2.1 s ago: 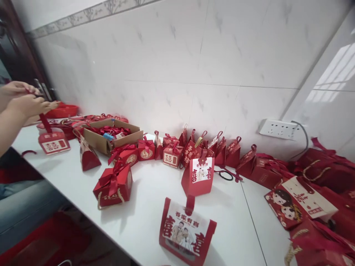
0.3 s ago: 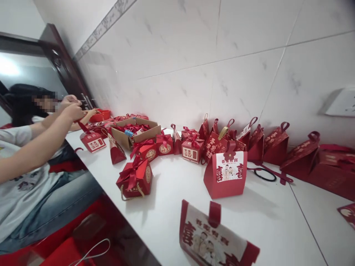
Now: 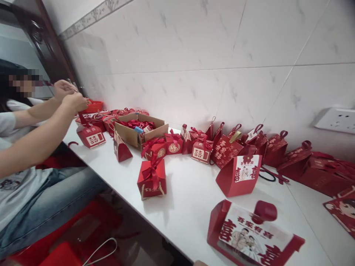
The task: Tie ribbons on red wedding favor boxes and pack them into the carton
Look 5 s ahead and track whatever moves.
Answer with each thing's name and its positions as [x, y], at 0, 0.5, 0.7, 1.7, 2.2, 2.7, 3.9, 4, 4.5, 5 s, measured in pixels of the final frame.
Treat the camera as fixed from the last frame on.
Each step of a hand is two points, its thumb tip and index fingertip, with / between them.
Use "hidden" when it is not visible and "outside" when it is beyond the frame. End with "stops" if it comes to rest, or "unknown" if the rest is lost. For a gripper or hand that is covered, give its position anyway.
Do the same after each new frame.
red hexagonal favor box with bow and rope handle: [153, 179] [153, 179] [153, 177] [177, 172] [170, 164] [171, 159] stops
red wedding-couple gift box with clear window: [251, 236] [251, 236] [251, 236] [259, 254] [257, 254] [255, 254] [244, 246] [244, 246] [241, 244] [274, 165]
left hand: [204, 262]/[209, 255] [146, 188]/[133, 165] [152, 188]/[141, 159] [171, 182]/[163, 160] [178, 187]/[179, 182] [216, 251]/[213, 203] [153, 129]/[164, 140] [3, 49]/[91, 79] [255, 218]/[253, 202] [282, 124]/[265, 127]

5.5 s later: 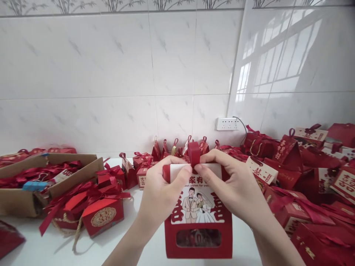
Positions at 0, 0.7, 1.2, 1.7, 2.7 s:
red wedding-couple gift box with clear window: [198, 209] [198, 211] [189, 223] [189, 223] [191, 220]
left hand: [189, 165]/[186, 173] [190, 165]/[189, 164] [183, 163]/[176, 182] [184, 166]/[184, 181] [186, 172]/[186, 177]
right hand: [198, 165]/[200, 172] [204, 168]/[204, 176] [190, 179]/[189, 187] [193, 180]/[192, 190] [199, 175]/[198, 182]

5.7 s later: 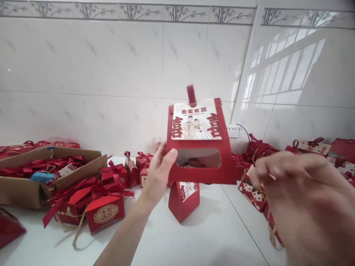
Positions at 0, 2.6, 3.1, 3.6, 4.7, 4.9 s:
red wedding-couple gift box with clear window: [198, 140] hidden [197, 156] [202, 181] [221, 232] [209, 240]
left hand: [175, 148]/[181, 140] [175, 152]/[183, 138] [189, 159]/[185, 144] [184, 167]/[189, 156] [188, 166]/[188, 166] [192, 166]/[177, 172]

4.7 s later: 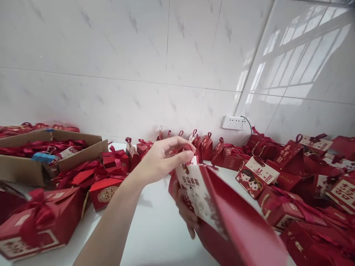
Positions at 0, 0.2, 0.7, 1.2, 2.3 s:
red wedding-couple gift box with clear window: [225, 214] [211, 221] [171, 195] [180, 188] hidden
left hand: [194, 152]/[193, 152] [198, 152]/[182, 158] [165, 133]/[163, 139] [172, 147]/[172, 145] outside

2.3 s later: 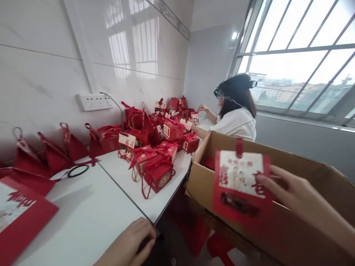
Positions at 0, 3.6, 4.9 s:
left hand: [151, 238]/[155, 244] [224, 186]/[214, 173] [223, 187]/[214, 173]

